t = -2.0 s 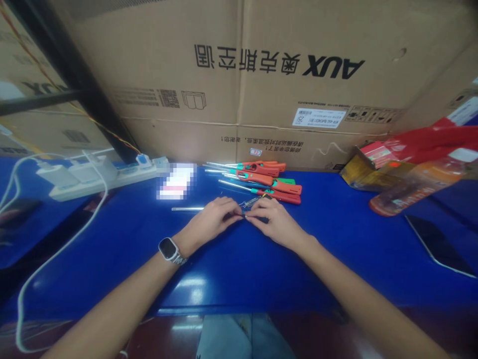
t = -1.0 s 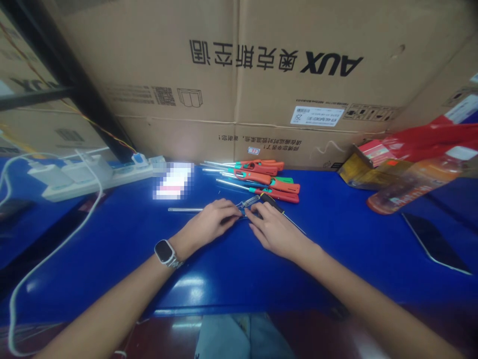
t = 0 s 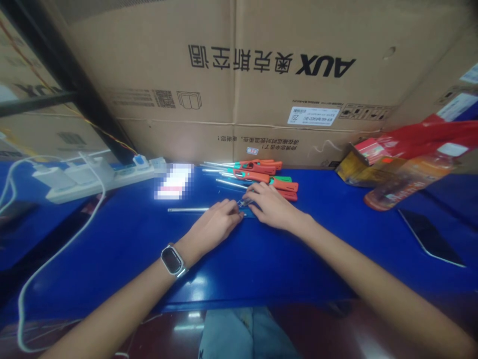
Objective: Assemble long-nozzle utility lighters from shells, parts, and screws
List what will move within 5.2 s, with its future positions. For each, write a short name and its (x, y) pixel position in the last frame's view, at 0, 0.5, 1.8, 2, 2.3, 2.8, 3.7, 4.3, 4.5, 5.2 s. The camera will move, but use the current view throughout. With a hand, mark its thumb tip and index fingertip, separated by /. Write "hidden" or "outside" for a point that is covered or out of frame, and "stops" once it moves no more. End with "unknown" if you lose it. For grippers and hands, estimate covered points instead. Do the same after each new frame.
small clear fuel tank: (247, 202) (253, 206) (252, 212) (252, 212) (252, 212) (257, 212) (255, 213) (248, 211) stops
left hand: (243, 218)/(241, 224) (243, 219)/(240, 225) (241, 221)/(245, 221) (241, 221)/(245, 221) (237, 217)/(241, 209) (245, 220)/(253, 210) (245, 217)/(250, 214) (222, 214)/(220, 200) (211, 213)/(217, 203) (213, 210)/(221, 208)
right hand: (251, 206)/(242, 203) (253, 211)/(251, 207) (255, 226)/(248, 209) (254, 233)/(250, 209) (254, 231)/(248, 209) (272, 217)/(260, 204) (262, 222)/(252, 208) (255, 215)/(249, 209) (241, 201)/(234, 198) (241, 206)/(237, 203)

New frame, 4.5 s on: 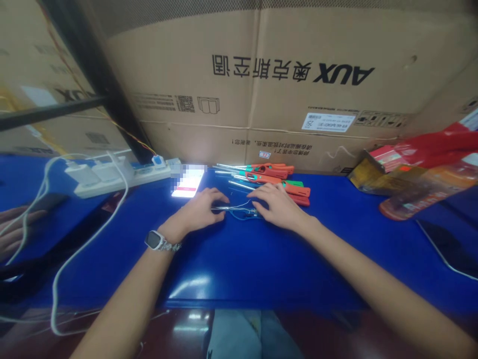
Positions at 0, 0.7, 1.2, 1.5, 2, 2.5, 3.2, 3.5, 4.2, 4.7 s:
blue lighter shell with long metal nozzle: (236, 211) (238, 212) (237, 213) (237, 213) (237, 214) (240, 216) (242, 218) stops
left hand: (224, 213)/(230, 204) (226, 211)/(234, 209) (225, 212)/(230, 210) (224, 212)/(229, 209) (225, 214)/(232, 210) (233, 213)/(235, 211) (235, 214)/(239, 215) (235, 215)/(240, 216) (247, 218)/(252, 221) (245, 217)/(250, 222)
right hand: (254, 203)/(247, 199) (253, 208)/(249, 205) (248, 213)/(247, 212) (248, 214)/(247, 210) (248, 208)/(246, 209) (252, 212)/(250, 214) (256, 216)/(251, 216) (260, 223)/(253, 223) (264, 224)/(251, 217) (267, 222)/(257, 220)

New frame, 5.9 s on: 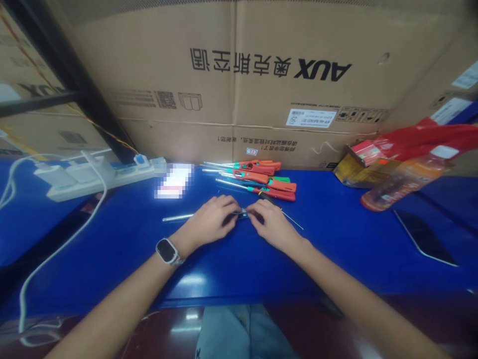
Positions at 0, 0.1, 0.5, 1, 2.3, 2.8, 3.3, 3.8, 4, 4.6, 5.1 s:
left hand: (234, 216)/(240, 213) (226, 213)/(234, 208) (225, 212)/(231, 214) (226, 206)/(231, 209) (226, 173)/(222, 173) (243, 195)/(238, 195) (231, 210)/(232, 204) (231, 215)/(235, 203) (229, 216)/(233, 209) (229, 212)/(234, 216) (232, 210)/(233, 217)
right hand: (251, 214)/(245, 215) (250, 213)/(246, 215) (249, 211)/(248, 214) (251, 206)/(246, 205) (240, 190)/(237, 186) (239, 202)/(237, 192) (239, 205)/(235, 201) (235, 205)/(234, 205) (244, 203)/(240, 204) (233, 217)/(233, 214) (236, 215)/(235, 215)

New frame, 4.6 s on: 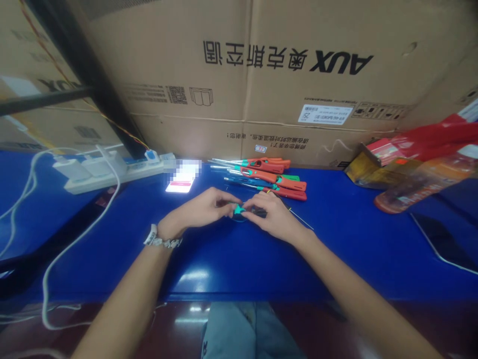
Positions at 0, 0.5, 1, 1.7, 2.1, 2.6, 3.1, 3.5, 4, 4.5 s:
left hand: (239, 209)/(243, 212) (241, 206)/(242, 213) (233, 208)/(238, 209) (235, 210)/(239, 212) (232, 209)/(236, 212) (232, 210)/(236, 214) (236, 213)/(239, 212) (234, 211)/(238, 212) (234, 220)/(237, 219) (233, 218)/(236, 221)
right hand: (242, 214)/(242, 210) (245, 212)/(244, 212) (248, 211)/(246, 211) (254, 214)/(247, 211) (254, 214)/(248, 212) (254, 215)/(249, 215) (255, 213)/(249, 212) (248, 213)/(246, 211) (244, 214)/(242, 215) (244, 214)/(244, 221)

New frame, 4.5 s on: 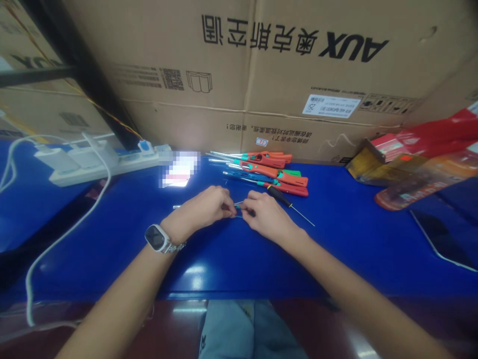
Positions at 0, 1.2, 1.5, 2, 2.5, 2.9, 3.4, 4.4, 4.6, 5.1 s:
left hand: (232, 214)/(235, 216) (234, 207)/(235, 205) (233, 205)/(236, 205) (232, 204)/(237, 207) (234, 205)/(233, 211) (232, 205)/(232, 212) (239, 210)/(240, 206) (248, 214)/(246, 215) stops
right hand: (244, 210)/(244, 217) (250, 201)/(247, 202) (250, 203)/(244, 202) (247, 205)/(243, 206) (250, 202)/(250, 207) (254, 207)/(256, 211) (267, 224)/(251, 210) (263, 214)/(259, 212) (260, 210)/(261, 213) (265, 211)/(262, 215)

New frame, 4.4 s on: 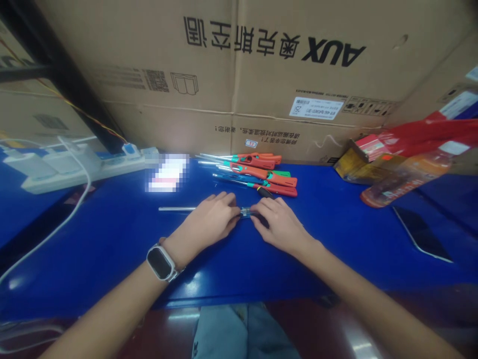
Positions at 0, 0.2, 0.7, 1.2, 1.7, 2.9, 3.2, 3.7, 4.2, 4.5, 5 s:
blue lighter shell with long metal nozzle: (232, 212) (233, 213) (233, 213) (234, 212) (235, 212) (234, 207) (234, 207) (234, 208) (225, 207) stops
left hand: (237, 217)/(236, 217) (237, 217)/(236, 218) (238, 216)/(240, 217) (238, 216)/(239, 217) (237, 216)/(238, 217) (237, 212)/(239, 211) (237, 211)/(239, 210) (231, 203)/(238, 202) (224, 213)/(229, 201) (223, 215)/(224, 203) (209, 204)/(217, 207)
right hand: (252, 216)/(249, 214) (249, 212)/(251, 215) (255, 213)/(252, 217) (253, 219)/(247, 217) (253, 222)/(245, 216) (253, 215)/(242, 207) (253, 215)/(241, 208) (257, 208)/(251, 208) (239, 211)/(233, 202) (227, 211)/(224, 205) (228, 212)/(223, 204)

